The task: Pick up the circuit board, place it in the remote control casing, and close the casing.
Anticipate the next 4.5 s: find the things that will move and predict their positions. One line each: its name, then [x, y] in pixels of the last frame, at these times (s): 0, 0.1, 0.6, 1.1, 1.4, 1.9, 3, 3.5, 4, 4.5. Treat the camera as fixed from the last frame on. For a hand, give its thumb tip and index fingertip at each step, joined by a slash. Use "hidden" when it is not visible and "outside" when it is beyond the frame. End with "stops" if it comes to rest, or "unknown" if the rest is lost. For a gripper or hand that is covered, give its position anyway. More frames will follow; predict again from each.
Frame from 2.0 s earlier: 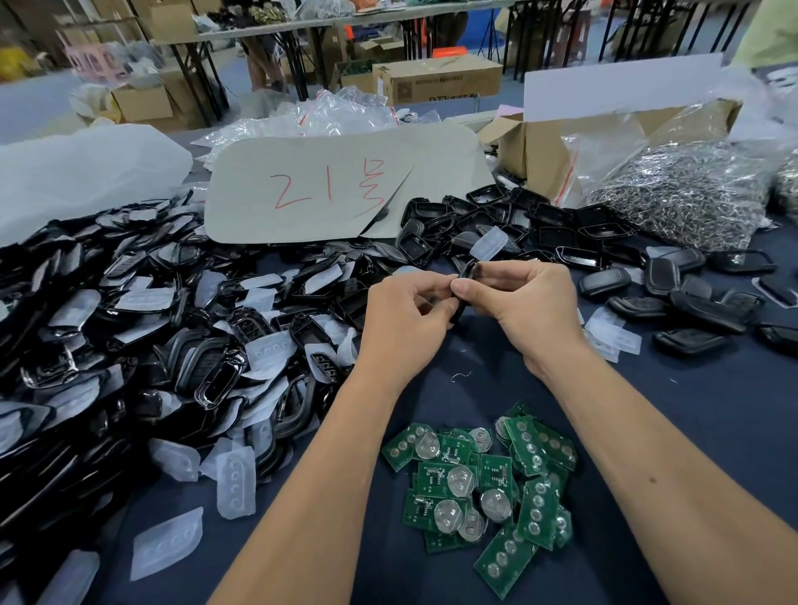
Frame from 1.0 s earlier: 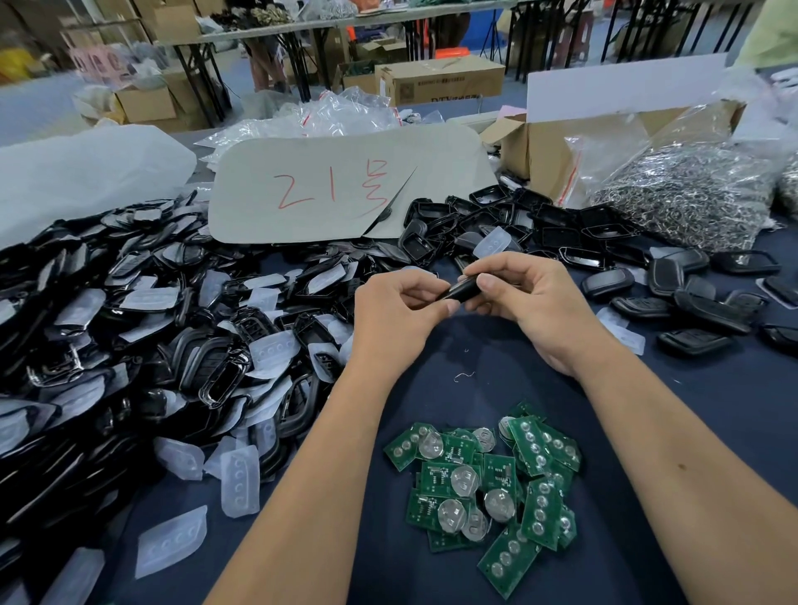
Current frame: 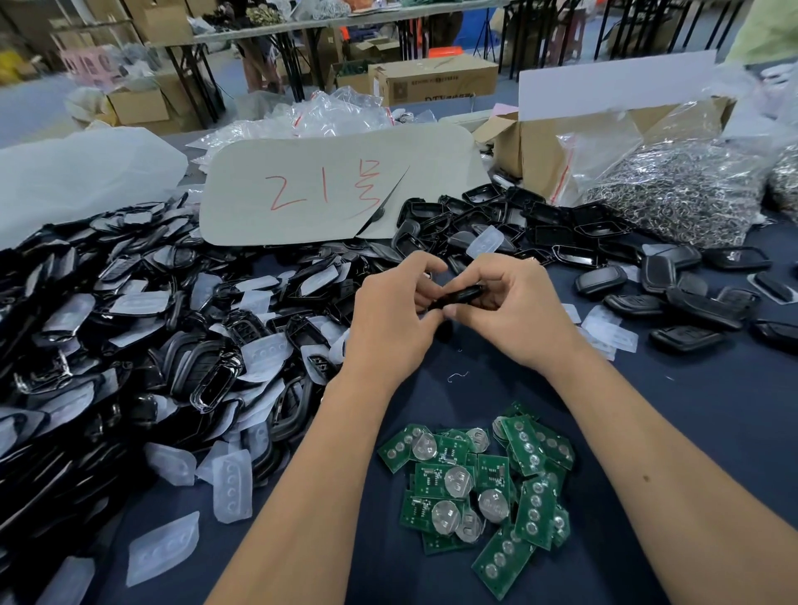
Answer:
black casing half with circuit board: [458, 298] [457, 289] [442, 288] [444, 290] [444, 291] [470, 289] hidden hidden hidden hidden
black remote button cover: [460, 294] [458, 285] [442, 284] [444, 286] [444, 287] [470, 285] hidden hidden hidden hidden
black remote back casing: hidden hidden hidden hidden hidden hidden hidden [501, 270] [421, 304] [418, 302]
green circuit board: [440, 448] [440, 448] [440, 448] [440, 448] [440, 448] [440, 448] [440, 448] [440, 448] [440, 448] [423, 446]
left hand: [445, 313]/[446, 274] [444, 310]/[441, 266] [462, 307]/[444, 283] [462, 314]/[437, 293] [462, 312]/[441, 293] [461, 286]/[443, 271] [500, 285]/[514, 276] [473, 290]/[475, 278] [413, 288]/[422, 291] [403, 284]/[405, 289]
right hand: [446, 313]/[446, 293] [446, 306]/[448, 272] [459, 261]/[455, 286] [460, 265]/[474, 302] [461, 264]/[479, 303] [476, 262]/[487, 293] [564, 249]/[553, 240] [531, 275]/[519, 255] [450, 301]/[451, 286] [408, 446]/[408, 425]

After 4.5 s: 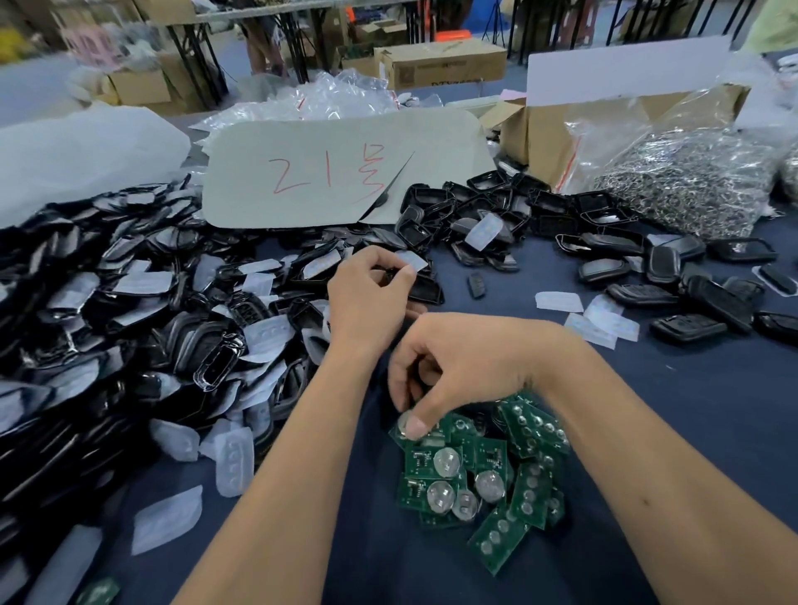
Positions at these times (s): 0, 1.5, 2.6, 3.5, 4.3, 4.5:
black remote back casing: [420, 288] [432, 284] [434, 280] [435, 277] [434, 279] [429, 274]
green circuit board: [421, 428] [439, 277] [442, 274] [447, 267] [436, 288] [431, 278]
left hand: [405, 270]/[407, 274] [413, 279]/[426, 270] [426, 275]/[431, 277] [412, 266]/[430, 271] [426, 288]/[421, 281] [418, 281]/[420, 274]
right hand: [407, 428]/[407, 408] [454, 267]/[455, 272] [458, 267]/[461, 277] [466, 257]/[468, 267] [438, 276]/[468, 274] [443, 280]/[438, 274]

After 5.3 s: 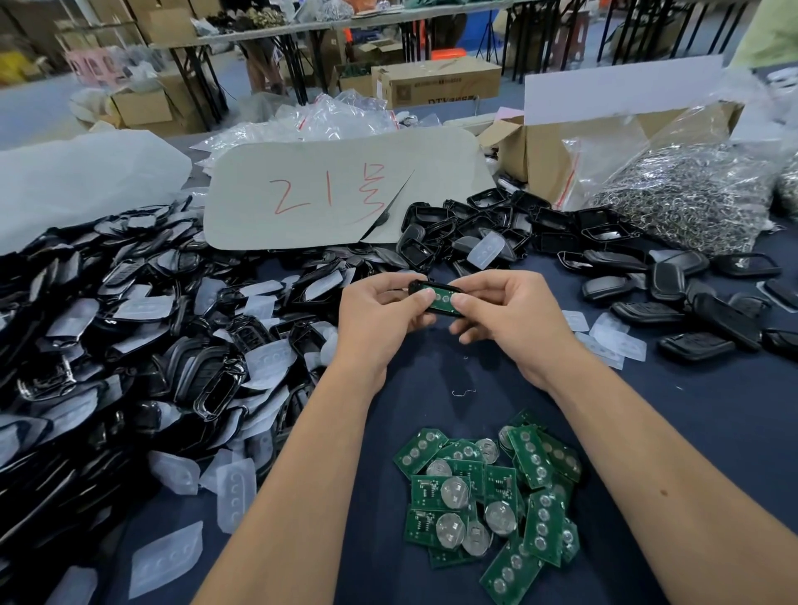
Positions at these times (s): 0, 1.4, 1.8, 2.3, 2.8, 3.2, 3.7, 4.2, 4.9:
black remote back casing: [435, 296] [423, 341] stops
green circuit board: [439, 299] [423, 340] stops
black cover with translucent pad: hidden hidden hidden [320, 284] [323, 283] [443, 255] [452, 295] [453, 297] [447, 289]
black plastic shell piece: hidden [414, 230] [406, 246] hidden hidden hidden hidden hidden hidden
left hand: [428, 296]/[425, 283] [387, 294]/[402, 291] [369, 263]/[379, 260] [224, 268]/[229, 260] [228, 264]/[234, 256] [399, 242]/[404, 238] [437, 278]/[437, 279] [449, 286]/[454, 286] [430, 275]/[431, 272]
right hand: [454, 301]/[451, 295] [414, 230]/[412, 228] [393, 250]/[396, 235] [336, 279]/[308, 264] [327, 281]/[322, 273] [446, 263]/[436, 270] [454, 293]/[447, 297] [458, 288]/[466, 263] [468, 298]/[445, 263]

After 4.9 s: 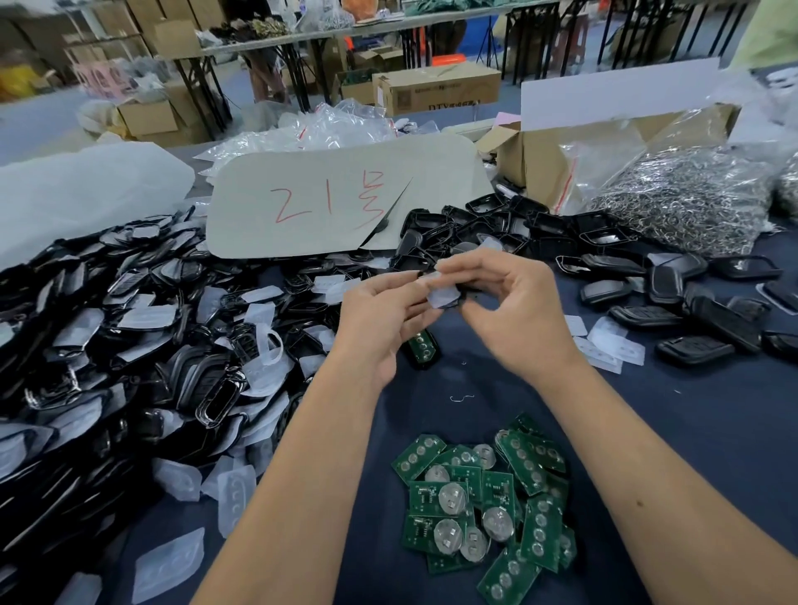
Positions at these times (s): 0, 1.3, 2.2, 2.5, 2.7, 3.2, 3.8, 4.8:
black remote button cover with pad: hidden hidden hidden [385, 239] [440, 299] [456, 317] [449, 281] [457, 267]
left hand: [427, 281]/[428, 278] [294, 229]/[302, 244] [165, 273]/[173, 281] [335, 234]/[340, 241] [424, 254]/[426, 257] [455, 305]/[449, 297] [438, 282]/[439, 286] [444, 286]/[439, 290]
right hand: [465, 304]/[441, 269] [375, 240]/[382, 241] [269, 263]/[266, 270] [398, 242]/[372, 245] [447, 285]/[418, 290] [451, 285]/[454, 273] [458, 284]/[462, 265] [450, 274]/[450, 264]

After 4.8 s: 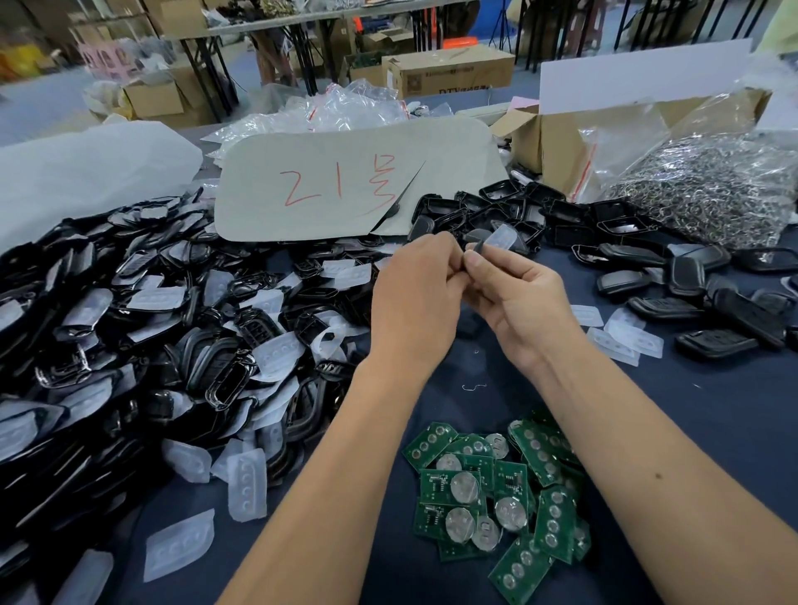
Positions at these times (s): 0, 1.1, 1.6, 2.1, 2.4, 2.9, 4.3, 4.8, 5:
black remote back casing: hidden [427, 278] [425, 276] [433, 272] [446, 264] [458, 281] [461, 281] [449, 269] [450, 269]
green circuit board: hidden [428, 278] [425, 275] [433, 272] [448, 262] hidden hidden hidden hidden
black remote button cover with pad: [473, 253] [471, 274] [464, 275] [464, 276] [462, 280] [466, 270] [465, 276] [449, 266] [450, 265]
left hand: [459, 273]/[454, 277] [427, 280]/[420, 281] [427, 286]/[420, 280] [436, 283]/[429, 280] [450, 281]/[445, 278] [451, 275]/[460, 275] [453, 304]/[455, 270] [469, 290]/[444, 274] [470, 287]/[445, 270]
right hand: [466, 261]/[464, 251] [484, 261]/[463, 251] [478, 262]/[455, 256] [474, 263]/[458, 258] [469, 264]/[458, 261] [460, 264]/[459, 268] [458, 289]/[460, 265] [469, 251]/[463, 279] [469, 251]/[467, 287]

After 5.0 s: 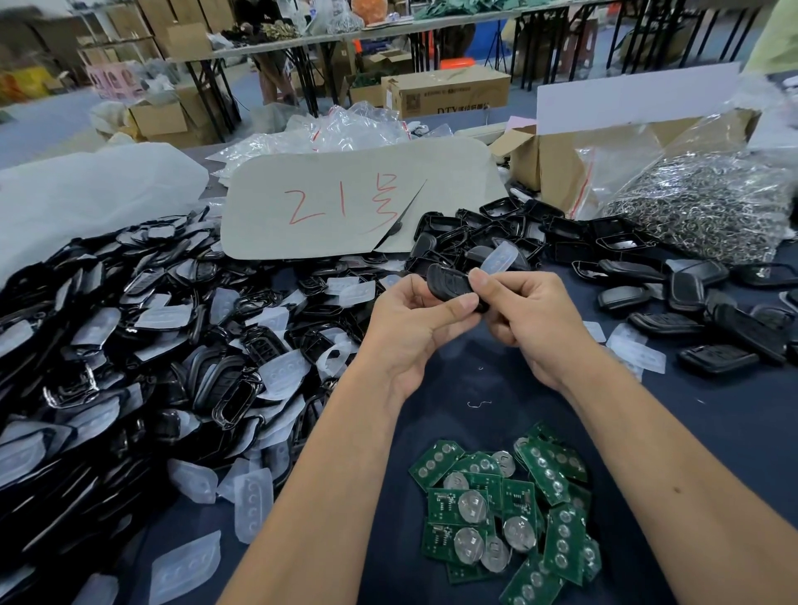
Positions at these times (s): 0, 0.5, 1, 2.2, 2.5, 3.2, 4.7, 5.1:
black remote back casing: [454, 287] [456, 286] [484, 294] hidden hidden hidden hidden hidden
black remote button cover with pad: [454, 283] [456, 282] [483, 290] hidden hidden hidden hidden hidden
black remote back casing: hidden hidden hidden hidden hidden hidden [440, 296] [493, 340]
green circuit board: [436, 463] [436, 463] [436, 463] hidden hidden hidden [493, 272] [508, 265]
bunch of assembled black remotes: [688, 316] [688, 316] [688, 316] [688, 316] [767, 325] [735, 318] [695, 326] [695, 326]
left hand: [474, 305]/[448, 288] [472, 301]/[446, 291] [477, 302]/[480, 291] [579, 296]/[598, 298] [588, 311]/[601, 280] [552, 278]/[544, 276] [431, 313]/[468, 286] [492, 337]/[513, 316]
right hand: [472, 269]/[471, 304] [479, 267]/[492, 302] [502, 246]/[478, 268] [612, 276]/[607, 259] [623, 266]/[624, 289] [645, 306]/[596, 274] [490, 267]/[475, 261] [510, 247]/[512, 257]

